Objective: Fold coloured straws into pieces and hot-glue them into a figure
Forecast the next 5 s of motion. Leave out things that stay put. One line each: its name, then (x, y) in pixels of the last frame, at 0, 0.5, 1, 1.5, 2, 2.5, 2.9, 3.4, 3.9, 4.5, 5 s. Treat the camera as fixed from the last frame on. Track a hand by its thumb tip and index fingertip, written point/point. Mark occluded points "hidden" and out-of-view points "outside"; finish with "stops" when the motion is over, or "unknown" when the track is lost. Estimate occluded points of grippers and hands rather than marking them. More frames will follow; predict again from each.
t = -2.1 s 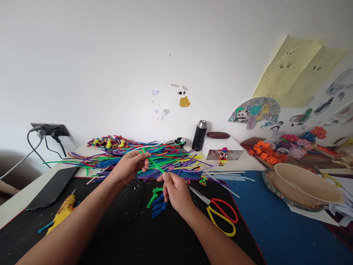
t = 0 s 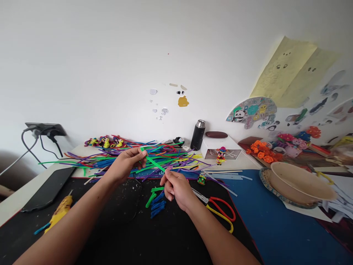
green pipe cleaner: (154, 162) (153, 163) (158, 161) (165, 168) (167, 169) (165, 170) (164, 172) (166, 174) (168, 174) (172, 171) (173, 170)
left hand: (149, 152)/(144, 160) (151, 157)/(149, 163) (155, 156)/(153, 160) (167, 169)/(160, 174) (165, 179)/(156, 187) (168, 189)/(155, 195) (164, 189)/(154, 197) (169, 187)/(163, 192) (168, 180)/(160, 191) (169, 181)/(158, 188) (168, 179)/(157, 189)
right hand: (166, 166)/(162, 184) (167, 166)/(161, 183) (164, 168)/(160, 172) (167, 166)/(170, 183) (163, 169)/(169, 180) (160, 173)/(163, 182) (158, 175)/(163, 185) (164, 168)/(166, 177) stops

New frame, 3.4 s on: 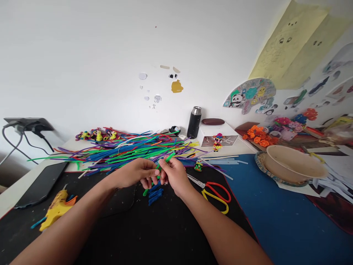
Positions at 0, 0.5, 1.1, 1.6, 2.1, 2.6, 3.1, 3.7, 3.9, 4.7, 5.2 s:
green pipe cleaner: (162, 163) (163, 163) (167, 160) (168, 159) (170, 158) (160, 160) (163, 158) (160, 161) (157, 163) (153, 174) (155, 160)
left hand: (164, 176)/(159, 181) (163, 169)/(156, 180) (164, 170)/(154, 177) (163, 168)/(153, 178) (164, 166)/(157, 177) (163, 164)/(157, 172) (163, 169)/(152, 176) (156, 157)/(153, 157) (156, 159)/(153, 162) (158, 175)/(155, 177) (155, 157)/(149, 159)
right hand: (159, 157)/(162, 166) (160, 157)/(162, 166) (161, 157)/(162, 167) (161, 157)/(161, 166) (163, 154)/(161, 164) (164, 153)/(164, 165) (160, 157)/(162, 167) (155, 161)/(164, 173) (151, 164)/(155, 175) (137, 185)/(141, 193) (156, 161)/(157, 169)

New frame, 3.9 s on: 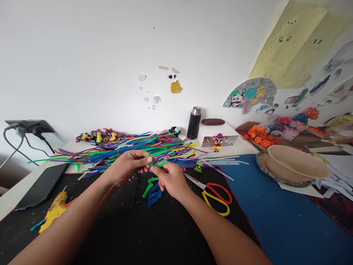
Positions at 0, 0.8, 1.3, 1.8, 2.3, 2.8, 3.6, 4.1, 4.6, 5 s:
green pipe cleaner: (157, 164) (153, 175) (155, 161) (155, 163) (157, 164) (157, 163) (156, 160) (158, 164) (159, 164) (155, 168)
left hand: (155, 160)/(152, 163) (157, 177)/(154, 178) (154, 158)/(149, 160) (156, 161)/(155, 166) (156, 167)/(158, 170) (155, 167)/(152, 176) (157, 162)/(152, 174) (155, 165)/(156, 167) (158, 166)/(154, 172) (154, 169)/(154, 173)
right hand: (150, 165)/(155, 176) (136, 187)/(140, 195) (155, 162)/(156, 170) (157, 163)/(158, 173) (157, 160)/(157, 173) (156, 162)/(158, 177) (159, 157)/(164, 173) (159, 158)/(165, 174) (159, 157)/(164, 174) (157, 159)/(161, 176)

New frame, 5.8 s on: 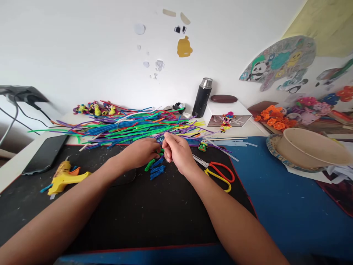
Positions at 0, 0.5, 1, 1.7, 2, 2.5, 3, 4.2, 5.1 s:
folded green pipe cleaner piece: (149, 165) (149, 165) (149, 159) (151, 159) stops
left hand: (157, 153)/(159, 153) (155, 156)/(148, 158) (151, 157)/(149, 159) (140, 132)/(141, 131) (137, 132)/(137, 134) (138, 134)/(139, 134) (134, 126)/(133, 131) (129, 127)/(130, 128) (129, 111)/(133, 111)
right hand: (165, 129)/(164, 147) (163, 130)/(164, 148) (162, 131)/(163, 149) (143, 158)/(153, 168) (139, 165)/(151, 171) (139, 169)/(150, 173) stops

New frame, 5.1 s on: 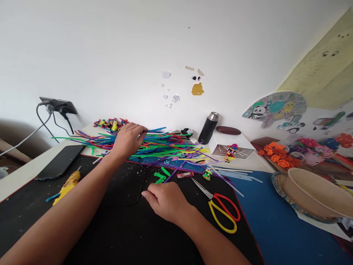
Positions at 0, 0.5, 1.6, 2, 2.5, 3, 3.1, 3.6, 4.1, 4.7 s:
blue pipe cleaner: (145, 132) (109, 110) (133, 136) (147, 132) (149, 131) (148, 131) (149, 129) (144, 110) (155, 128) (172, 156)
left hand: (146, 132)/(148, 132) (111, 111)/(108, 111) (140, 150)/(143, 141) (144, 147)/(147, 143) (150, 132)/(148, 131) (151, 136)/(148, 134) (151, 132)/(148, 131) (148, 97)/(146, 98) (163, 124)/(163, 125) (165, 158)/(166, 158)
right hand: (144, 193)/(153, 200) (146, 189)/(154, 198) (143, 195)/(151, 200) (142, 198)/(150, 201) (139, 200)/(147, 201) (137, 203)/(146, 202) (137, 203)/(146, 202) (138, 202)/(146, 202) (156, 173)/(157, 182) (171, 159)/(168, 163)

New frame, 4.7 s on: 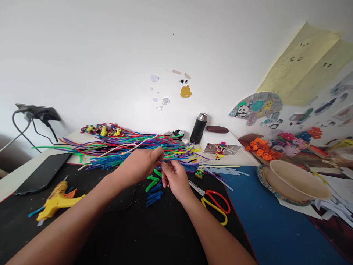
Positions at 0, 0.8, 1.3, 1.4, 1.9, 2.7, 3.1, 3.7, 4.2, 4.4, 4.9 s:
blue pipe cleaner: (163, 158) (159, 147) (164, 145) (165, 145) (166, 172) (159, 169) (159, 169) (158, 169) (152, 145) (151, 144) (160, 153)
left hand: (157, 160)/(158, 160) (136, 142)/(156, 144) (155, 145)/(156, 142) (155, 144)/(155, 144) (163, 157)/(159, 158) (165, 160)/(162, 159) (164, 160)/(161, 162) (165, 162)/(161, 163) (148, 138)/(143, 141) (147, 137)/(141, 140) (156, 145)/(151, 146)
right hand: (162, 161)/(160, 165) (179, 151)/(181, 165) (181, 150)/(181, 163) (182, 150)/(181, 162) (172, 155)/(167, 163) (161, 161)/(161, 171) (161, 161)/(159, 172) (161, 161)/(158, 173) (170, 155)/(161, 163) (176, 152)/(168, 160) (172, 154)/(166, 163)

